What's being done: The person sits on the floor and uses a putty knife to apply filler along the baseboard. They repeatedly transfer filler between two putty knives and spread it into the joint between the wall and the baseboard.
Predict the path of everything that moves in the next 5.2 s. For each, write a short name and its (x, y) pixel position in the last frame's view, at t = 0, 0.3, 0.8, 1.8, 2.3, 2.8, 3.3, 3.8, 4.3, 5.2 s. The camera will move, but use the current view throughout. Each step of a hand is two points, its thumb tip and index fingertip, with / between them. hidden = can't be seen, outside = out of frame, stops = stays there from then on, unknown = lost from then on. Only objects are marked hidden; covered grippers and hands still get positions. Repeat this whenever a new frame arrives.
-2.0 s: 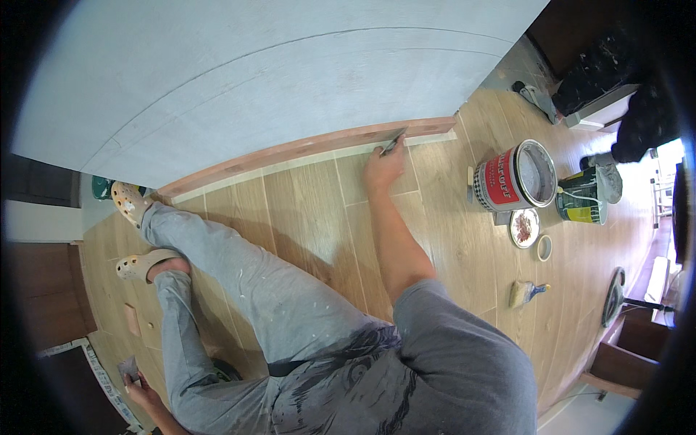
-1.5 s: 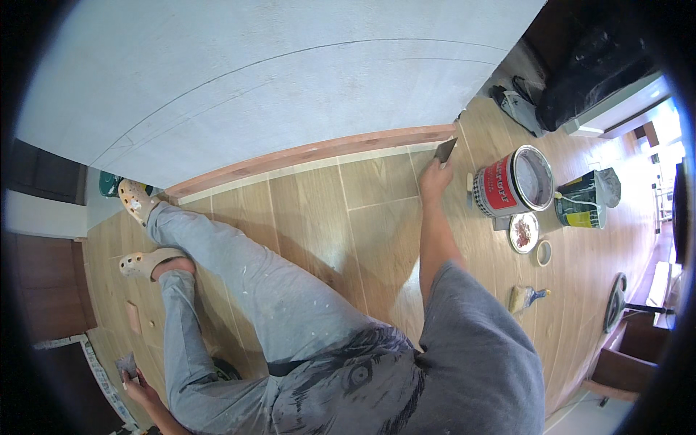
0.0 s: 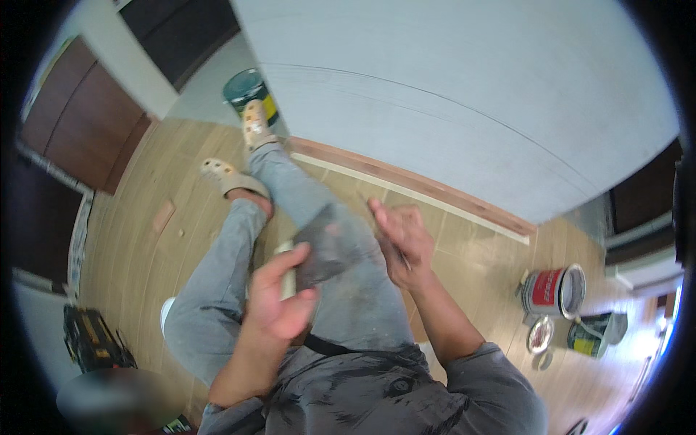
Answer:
dark steel putty knife with cream grip: (383, 231) (360, 306) (347, 262) (501, 238) (500, 230) (478, 220) (474, 227) (499, 230) (459, 214) (378, 263)
mottled steel putty knife with cream grip: (320, 250) (289, 260) (267, 249) (144, 231) (137, 240) (137, 242) (136, 244) (139, 242) (138, 241) (326, 253)
left hand: (291, 254)/(309, 240) (274, 255)/(299, 239) (270, 251)/(265, 222) (135, 229)/(137, 226) (132, 240)/(134, 237) (131, 240)/(134, 238) (130, 243)/(132, 240) (131, 241)/(134, 240) (132, 242)/(135, 240) (310, 247)/(332, 236)
right hand: (378, 237)/(376, 209) (373, 300)/(342, 286) (376, 274)/(329, 260) (495, 241)/(500, 238) (493, 233)/(501, 229) (468, 219)/(486, 220) (463, 231)/(474, 229) (490, 233)/(502, 229) (448, 214)/(465, 212) (385, 273)/(364, 252)

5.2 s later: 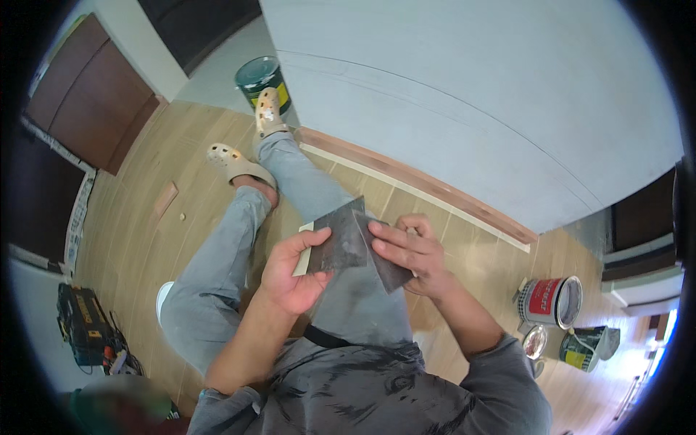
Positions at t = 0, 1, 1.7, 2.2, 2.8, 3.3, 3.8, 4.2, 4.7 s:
dark steel putty knife with cream grip: (385, 252) (402, 215) (391, 225) (393, 232) (480, 233) (481, 225) (460, 212) (437, 201) (504, 240)
mottled steel putty knife with cream grip: (334, 239) (295, 240) (297, 275) (315, 270) (156, 211) (159, 215) (161, 219) (155, 221) (141, 218)
left hand: (318, 231)/(341, 222) (290, 246)/(280, 215) (307, 271)/(301, 247) (310, 277)/(316, 263) (154, 214)/(155, 216) (159, 221)/(157, 221) (159, 223)/(158, 225) (154, 225)/(151, 226) (141, 220)/(133, 223)
right hand: (391, 263)/(373, 240) (400, 228)/(400, 200) (393, 243)/(384, 223) (397, 251)/(383, 226) (473, 232)/(474, 234) (473, 227)/(478, 226) (452, 211)/(469, 211) (430, 200)/(450, 202) (494, 240)/(506, 241)

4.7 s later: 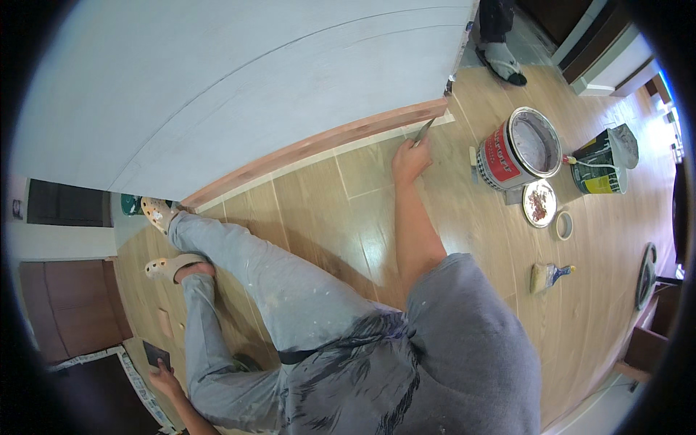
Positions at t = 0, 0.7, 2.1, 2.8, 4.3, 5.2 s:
dark steel putty knife with cream grip: (422, 133) (359, 144) (344, 235) (198, 329) (191, 323) (169, 301)
mottled steel putty knife with cream grip: (157, 357) (158, 358) (143, 352) (188, 341) (176, 357) (190, 356)
left hand: (157, 359)/(156, 364) (159, 361)/(158, 367) (144, 353)/(142, 355) (180, 351)/(174, 333) (175, 366)/(169, 355) (189, 363)/(187, 350)
right hand: (410, 141)/(426, 130) (348, 152)/(371, 136) (348, 244)/(350, 234) (210, 338)/(180, 329) (187, 328)/(178, 304) (163, 307)/(164, 283)

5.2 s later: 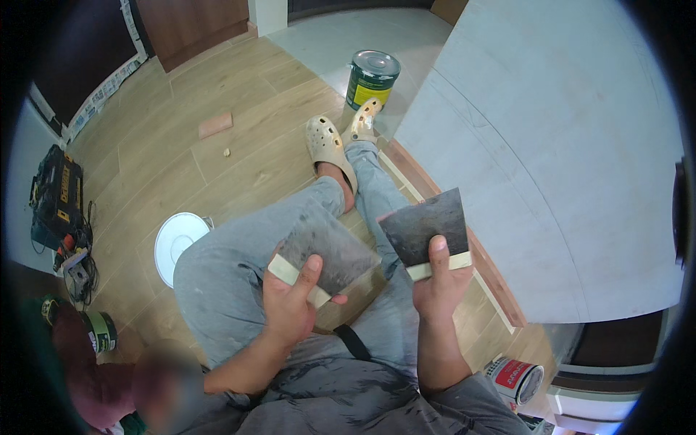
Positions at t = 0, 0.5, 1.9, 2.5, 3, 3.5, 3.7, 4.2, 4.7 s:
dark steel putty knife with cream grip: (428, 232) (405, 249) (469, 288) (440, 252) (365, 288) (432, 257) (378, 328) (413, 267) (417, 274)
mottled steel putty knife with cream grip: (323, 254) (336, 256) (351, 275) (328, 270) (317, 263) (369, 291) (366, 275) (343, 253) (361, 290)
left hand: (317, 258)/(320, 241) (336, 260)/(337, 242) (342, 268)/(361, 257) (311, 248)/(348, 264) (304, 242)/(339, 249) (362, 261)/(376, 264) (353, 251)/(362, 249) (344, 266)/(340, 255) (374, 297)/(371, 265)
right hand: (436, 236)/(435, 215) (393, 261)/(416, 233) (449, 279)/(451, 289) (449, 258)/(442, 241) (381, 305)/(361, 302) (460, 239)/(432, 237) (383, 269)/(379, 262) (423, 258)/(420, 240) (426, 266)/(425, 247)

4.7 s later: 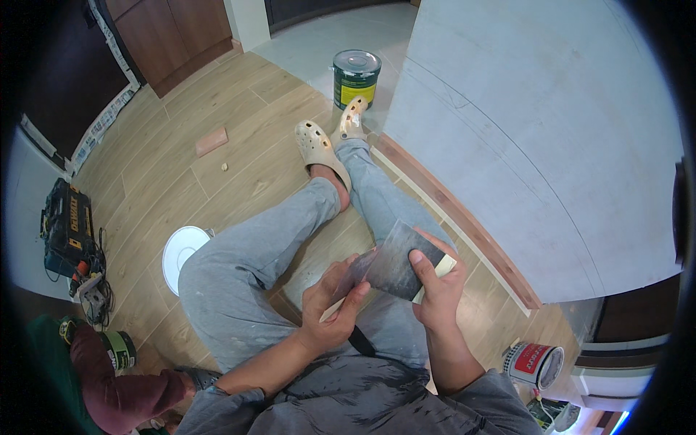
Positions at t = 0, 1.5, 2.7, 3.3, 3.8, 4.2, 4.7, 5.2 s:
dark steel putty knife with cream grip: (407, 261) (415, 243) (432, 242) (430, 251) (457, 245) (414, 329) (378, 271) (457, 289)
mottled steel putty knife with cream grip: (350, 281) (353, 257) (362, 258) (367, 260) (346, 255) (361, 283) (335, 245) (326, 245)
left hand: (365, 287)/(357, 255) (359, 259)/(361, 242) (363, 256)/(370, 238) (371, 258)/(377, 239) (339, 252)/(347, 230) (353, 276)/(371, 251) (331, 247)/(331, 221) (330, 239)/(349, 243)
right hand: (414, 251)/(413, 233) (407, 257)/(434, 230) (440, 251)/(441, 220) (418, 267)/(432, 236) (472, 244)/(454, 235) (417, 330)/(403, 311) (396, 302)/(365, 273) (418, 288)/(435, 261)

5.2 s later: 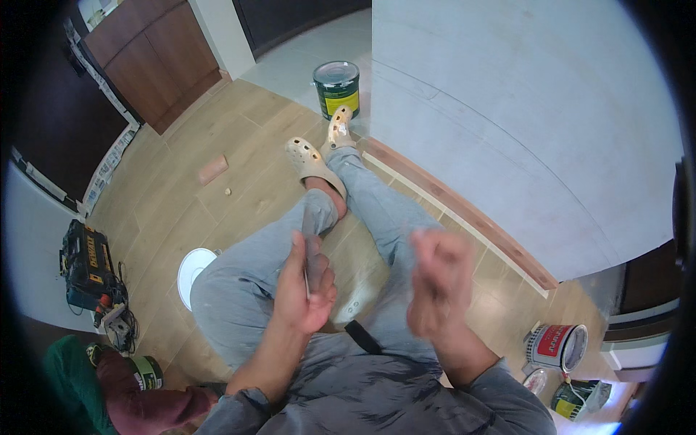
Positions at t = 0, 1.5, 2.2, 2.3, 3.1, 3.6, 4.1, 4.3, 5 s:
dark steel putty knife with cream grip: (428, 274) (450, 246) (426, 255) (436, 256) (526, 301) (523, 387) (548, 375) (545, 374) (584, 350)
mottled steel putty knife with cream grip: (309, 248) (352, 251) (370, 259) (367, 259) (303, 190) (211, 147) (201, 159) (200, 161) (203, 167)
left hand: (312, 242)/(330, 244) (342, 240)/(335, 231) (365, 259)/(355, 248) (361, 256)/(351, 246) (290, 181)/(281, 172) (205, 137)/(201, 138) (196, 150)/(192, 150) (195, 153)/(192, 153) (199, 157)/(194, 157)
right hand: (393, 277)/(394, 248) (452, 256)/(449, 234) (431, 278)/(420, 248) (440, 279)/(432, 250) (523, 310)/(530, 294) (527, 394)/(531, 388) (548, 385)/(552, 381) (548, 382)/(549, 380) (585, 360)/(593, 351)

